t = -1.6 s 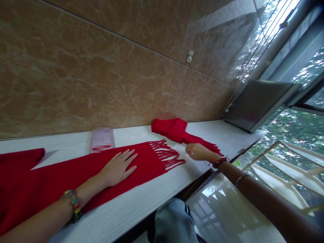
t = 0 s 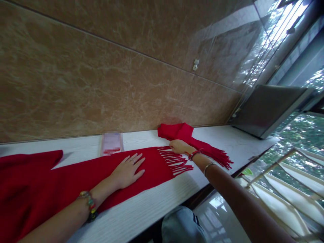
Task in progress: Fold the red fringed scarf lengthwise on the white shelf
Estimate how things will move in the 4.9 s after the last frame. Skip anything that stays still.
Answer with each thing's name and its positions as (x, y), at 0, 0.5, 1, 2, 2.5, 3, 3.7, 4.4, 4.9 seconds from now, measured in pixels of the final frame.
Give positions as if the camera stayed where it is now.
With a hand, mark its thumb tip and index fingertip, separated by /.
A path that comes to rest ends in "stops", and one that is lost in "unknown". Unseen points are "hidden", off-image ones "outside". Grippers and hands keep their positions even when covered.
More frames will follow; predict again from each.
long red fringed scarf: (100, 173) (97, 173) (96, 176) (81, 197) (81, 197) (81, 197) (81, 197) (81, 197) (62, 214)
right hand: (171, 147)/(171, 150) (170, 146)/(169, 148) (176, 150)/(175, 152) (143, 156)/(141, 149) (146, 157)/(145, 149) (124, 184)/(123, 168) (111, 184)/(111, 168) (123, 182)/(120, 165) (124, 186)/(120, 171)

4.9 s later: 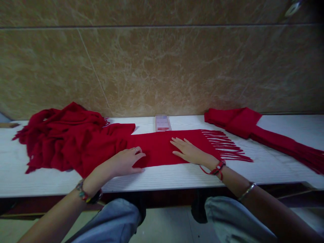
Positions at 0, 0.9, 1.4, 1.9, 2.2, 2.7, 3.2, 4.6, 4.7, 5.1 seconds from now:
left hand: (141, 169)/(146, 157) (135, 156)/(139, 158) (144, 156)/(146, 156) (141, 154)/(146, 155) (148, 160)/(152, 163) (148, 156)/(151, 156) (171, 163)/(175, 163) (164, 153)/(163, 142) (163, 154)/(163, 143) (168, 163)/(174, 157)
right hand: (173, 153)/(169, 143) (173, 156)/(166, 152) (174, 156)/(171, 155) (179, 156)/(177, 158) (182, 159)/(180, 160) (180, 155)/(180, 156) (184, 162)/(181, 163) (185, 158)/(179, 148) (187, 157)/(180, 148) (189, 161)/(182, 152)

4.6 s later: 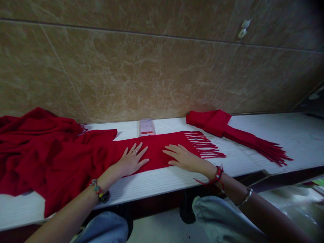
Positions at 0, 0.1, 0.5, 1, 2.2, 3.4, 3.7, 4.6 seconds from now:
long red fringed scarf: (136, 155) (136, 155) (135, 151) (135, 147) (135, 148) (135, 151) (136, 148) (135, 150)
left hand: (148, 159)/(147, 147) (148, 159)/(147, 148) (152, 168)/(159, 162) (143, 156)/(156, 152) (156, 152)/(157, 153) (164, 147)/(167, 145) (175, 158)/(180, 153) (169, 159)/(171, 147)
right hand: (169, 161)/(163, 152) (171, 161)/(164, 151) (173, 164)/(166, 155) (175, 155)/(168, 153) (176, 150)/(175, 152) (181, 163)/(179, 163) (181, 163)/(179, 164) (182, 160)/(177, 161)

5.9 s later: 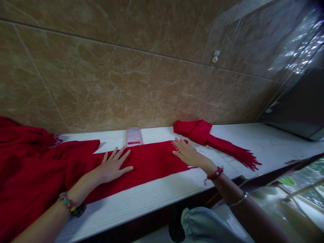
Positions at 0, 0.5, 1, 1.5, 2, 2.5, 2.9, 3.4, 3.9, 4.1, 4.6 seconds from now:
long red fringed scarf: (123, 169) (123, 169) (123, 169) (123, 169) (123, 169) (122, 171) (118, 173) (122, 169) stops
left hand: (133, 167)/(129, 151) (131, 163)/(124, 150) (130, 163)/(124, 149) (128, 165)/(123, 151) (125, 167)/(122, 154) (113, 156)/(114, 150) (88, 162)/(92, 153) (125, 156)/(129, 148) (162, 153)/(162, 142) unknown
right hand: (172, 153)/(171, 145) (158, 151)/(159, 143) (157, 157)/(156, 146) (156, 163)/(154, 152) (162, 155)/(161, 144) (163, 144)/(159, 142) (165, 145)/(163, 144) (170, 143)/(170, 142) (176, 139)/(174, 136) (183, 142)/(182, 139) (187, 149)/(185, 144)

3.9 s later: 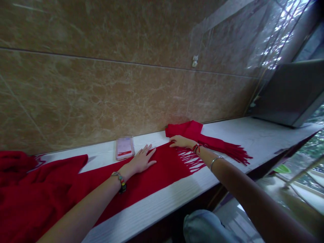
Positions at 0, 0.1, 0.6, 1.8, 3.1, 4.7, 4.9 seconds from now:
long red fringed scarf: (115, 184) (116, 185) (114, 185) (114, 184) (121, 190) (108, 198) (108, 198)
right hand: (168, 145)/(166, 142) (175, 146)/(174, 143) (180, 153)/(178, 148) (196, 154)/(195, 150) (114, 215)/(110, 192) (126, 212)/(119, 212) (127, 210)/(118, 211)

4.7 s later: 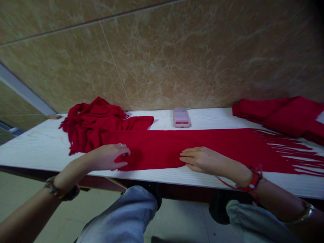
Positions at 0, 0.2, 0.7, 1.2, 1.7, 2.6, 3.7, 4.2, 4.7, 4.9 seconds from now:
left hand: (126, 162)/(129, 158) (142, 161)/(146, 158) (145, 158)/(149, 159) (143, 156)/(146, 156) (145, 165)/(146, 166) (147, 170)/(146, 174) (173, 144)/(169, 134) (174, 148)/(167, 134) (181, 156)/(172, 137) (184, 153)/(175, 136)
right hand: (186, 164)/(179, 161) (187, 163)/(179, 160) (192, 164)/(179, 162) (197, 162)/(185, 160) (198, 164)/(193, 166) (201, 169)/(194, 169) (179, 147)/(178, 134) (212, 142)/(211, 130) (238, 148)/(233, 137) (256, 143)/(252, 135)

